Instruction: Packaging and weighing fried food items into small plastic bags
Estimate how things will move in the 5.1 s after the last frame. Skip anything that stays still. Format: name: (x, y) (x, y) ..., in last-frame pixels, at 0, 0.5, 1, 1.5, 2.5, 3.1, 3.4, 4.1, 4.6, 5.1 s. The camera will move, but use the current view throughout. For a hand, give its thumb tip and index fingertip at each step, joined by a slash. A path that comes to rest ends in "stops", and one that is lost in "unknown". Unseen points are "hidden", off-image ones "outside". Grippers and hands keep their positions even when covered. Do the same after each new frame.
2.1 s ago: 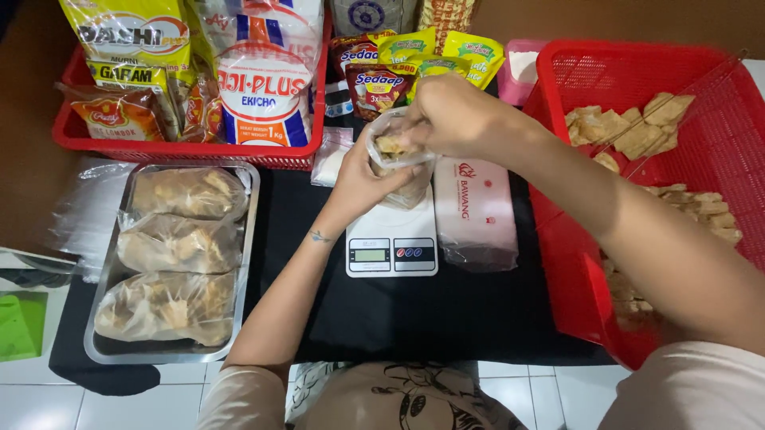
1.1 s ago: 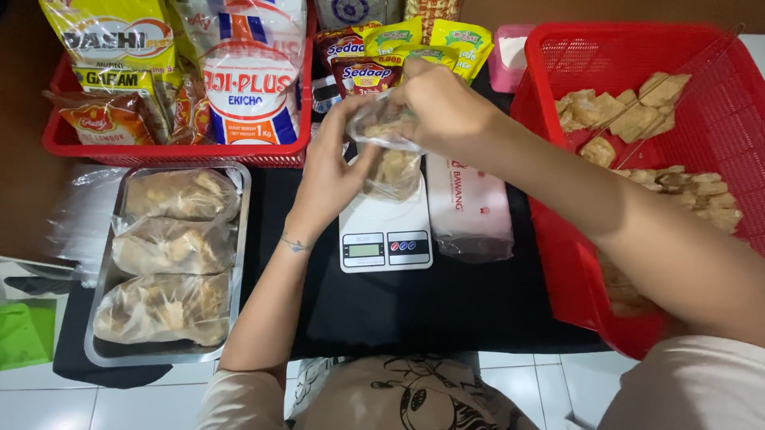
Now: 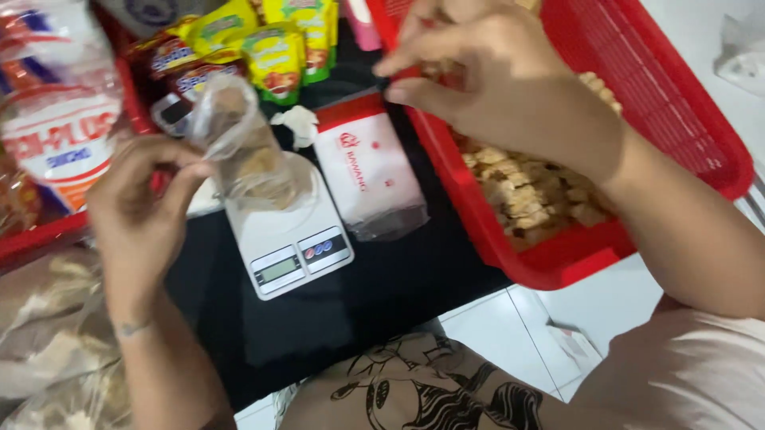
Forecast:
clear plastic bag of fried food: (245, 146) (246, 158) (244, 159) (241, 159) (239, 172) (211, 187) (205, 195) (196, 212) (219, 220) (221, 208)
fried tofu piece with filling: hidden hidden hidden hidden (468, 72) (317, 65) (229, 77) (196, 158) hidden hidden
left hand: (211, 159)/(198, 165) (201, 177)/(188, 178) (205, 178)/(192, 185) (212, 182)/(196, 191) (239, 211)/(235, 212) (217, 217)/(226, 211) (210, 218)/(221, 205) (193, 219)/(209, 206) (202, 206)/(214, 196) (186, 185)/(193, 182)
right hand: (394, 91)/(383, 76) (501, 190)/(526, 188) (535, 192)/(515, 165) (512, 207)/(514, 197) (505, 72)/(505, 57) (346, 63)/(343, 45) (267, 91)/(253, 51) (231, 145)/(197, 150) (202, 201)/(231, 191) (238, 157)/(227, 150)

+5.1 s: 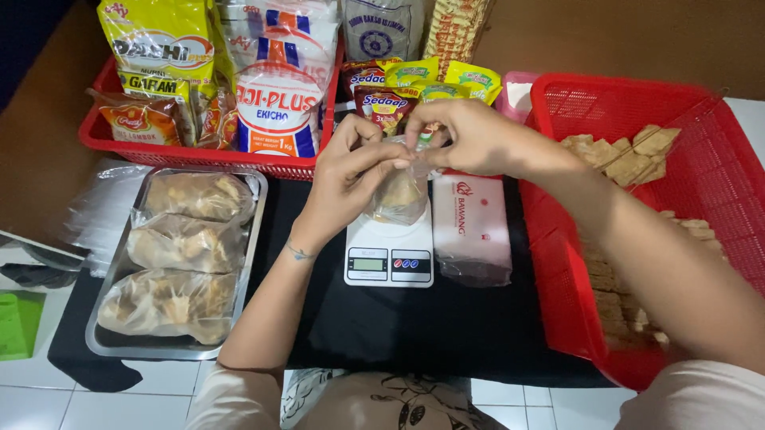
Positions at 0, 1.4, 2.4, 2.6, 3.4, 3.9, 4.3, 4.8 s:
clear plastic bag of fried food: (398, 185) (406, 160) (404, 154) (397, 152) (368, 167) (378, 138) (387, 129) (397, 127)
left hand: (402, 157)/(409, 157) (402, 155)/(407, 131) (408, 121)/(405, 117) (393, 105)/(404, 110) (352, 95)/(350, 99) (369, 86)/(381, 85) (377, 81)/(374, 80) (388, 86)/(374, 93)
right hand: (419, 157)/(412, 150) (429, 94)/(409, 73) (420, 167)/(427, 163) (428, 168)/(429, 159) (438, 144)/(453, 157) (439, 144)/(447, 153) (442, 142)/(442, 146) (428, 158)/(436, 156)

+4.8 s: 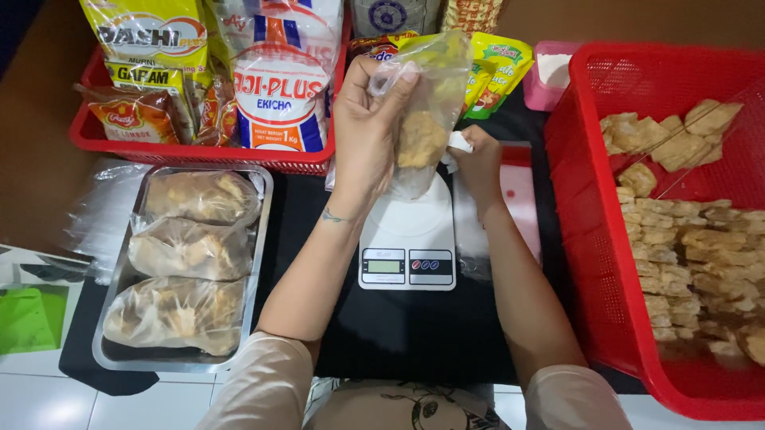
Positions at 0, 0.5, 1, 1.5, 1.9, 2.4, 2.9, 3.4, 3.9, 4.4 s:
clear plastic bag of fried food: (421, 122) (414, 124) (419, 129) (423, 140) (433, 145) (437, 148) (430, 146) (436, 149) (433, 170) (429, 164)
crumpled white tissue: (458, 145) (455, 143) (454, 160) (454, 160) hidden hidden hidden hidden hidden hidden
left hand: (409, 73)/(392, 82) (412, 76)/(394, 77) (421, 87)/(405, 84) (423, 105)/(414, 91) (375, 117)/(362, 90) (398, 88)/(405, 84) (387, 76)/(396, 72) (405, 124)/(384, 33) (483, 143)/(486, 129) (462, 123)/(476, 128)
right hand: (450, 147)/(459, 144) (450, 144)/(450, 138) (484, 103)/(469, 90) (465, 93)/(471, 82) (485, 93)/(498, 97) (490, 83)/(497, 87) (490, 86)/(493, 97) (504, 78)/(512, 91) (488, 99)/(492, 101) (449, 130)/(433, 126)

